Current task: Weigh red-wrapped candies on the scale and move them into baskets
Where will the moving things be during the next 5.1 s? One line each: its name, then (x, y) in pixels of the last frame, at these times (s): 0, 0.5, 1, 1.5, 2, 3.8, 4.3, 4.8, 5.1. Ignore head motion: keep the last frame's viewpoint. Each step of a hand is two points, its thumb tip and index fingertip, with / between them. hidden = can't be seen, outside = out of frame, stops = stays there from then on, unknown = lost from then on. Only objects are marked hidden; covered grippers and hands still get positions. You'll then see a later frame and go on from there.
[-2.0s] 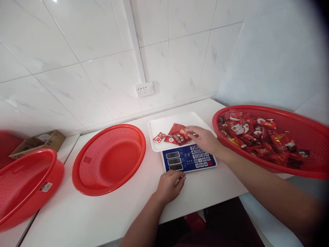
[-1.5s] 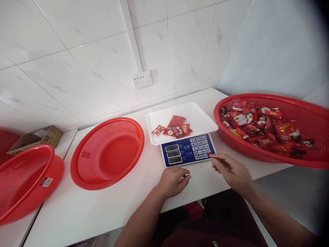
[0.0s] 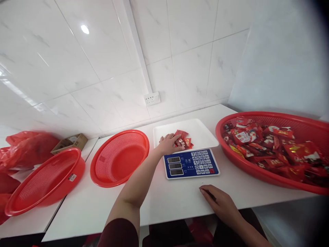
bunch of red-wrapped candies: (178, 138) (176, 134) (126, 134) (122, 155) stops
pair of red-and-white candy packets: hidden hidden hidden hidden hidden hidden (275, 138) (203, 130) (185, 138)
left hand: (185, 148)/(181, 134) (178, 137)/(174, 126) (129, 131)/(121, 122) (180, 140)/(178, 133) (190, 141)/(192, 139) (200, 193)/(204, 193) (198, 190)/(202, 192) (196, 188)/(201, 189) (196, 188)/(200, 188)

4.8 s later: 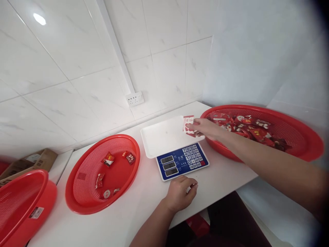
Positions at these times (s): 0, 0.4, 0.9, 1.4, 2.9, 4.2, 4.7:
pair of red-and-white candy packets: (190, 126) (175, 136) (175, 136) (175, 136) hidden hidden hidden
small dark red candy packets: hidden hidden hidden hidden (186, 127) (178, 137) (179, 137)

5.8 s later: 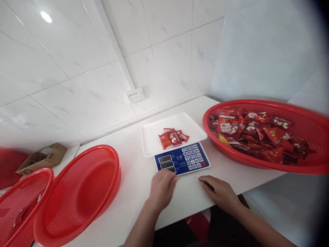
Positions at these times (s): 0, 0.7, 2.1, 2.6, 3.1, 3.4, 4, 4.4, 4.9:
large red candy packet: (166, 140) (172, 137) (166, 139) (164, 140) (162, 141) (162, 141) (166, 140) (140, 135) (120, 168)
red plastic basket: (80, 194) (80, 194) (80, 194) (80, 194) (80, 193) (91, 182) (110, 165) stops
left hand: (174, 178)/(174, 179) (176, 139)/(169, 126) (164, 137)/(160, 131) (176, 139)/(171, 128) (116, 177)/(106, 165) (129, 170)/(125, 155) (169, 147)/(167, 134) (143, 141)/(137, 128) (181, 141)/(173, 130)

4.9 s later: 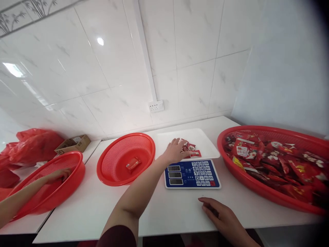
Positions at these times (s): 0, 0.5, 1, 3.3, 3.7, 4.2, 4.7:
small dark red candy packets: (190, 148) (187, 148) (188, 148) (141, 158) stops
left hand: (194, 153)/(187, 142) (184, 155)/(182, 148) (186, 154)/(184, 147) (177, 143)/(184, 138) (140, 153)/(139, 149) (189, 185)/(193, 180) (192, 191)/(197, 193)

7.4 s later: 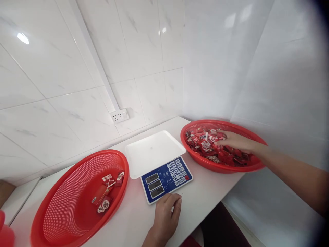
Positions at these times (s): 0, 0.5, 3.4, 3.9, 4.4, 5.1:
red candy packet with white print: (215, 142) (204, 143) (165, 151) stops
left hand: (178, 200)/(182, 200) (178, 201)/(183, 201) (180, 202)/(183, 200) (151, 165)/(145, 159) (164, 153)/(159, 149) (190, 206)/(194, 206)
right hand: (215, 142)/(209, 133) (195, 136)/(194, 130) (192, 134)/(192, 136) unknown

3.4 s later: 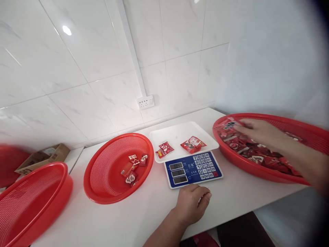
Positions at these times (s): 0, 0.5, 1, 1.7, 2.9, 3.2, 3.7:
left hand: (207, 194)/(211, 193) (177, 153)/(171, 146) (192, 143)/(186, 138) (218, 201)/(222, 202) (217, 197)/(217, 200) stops

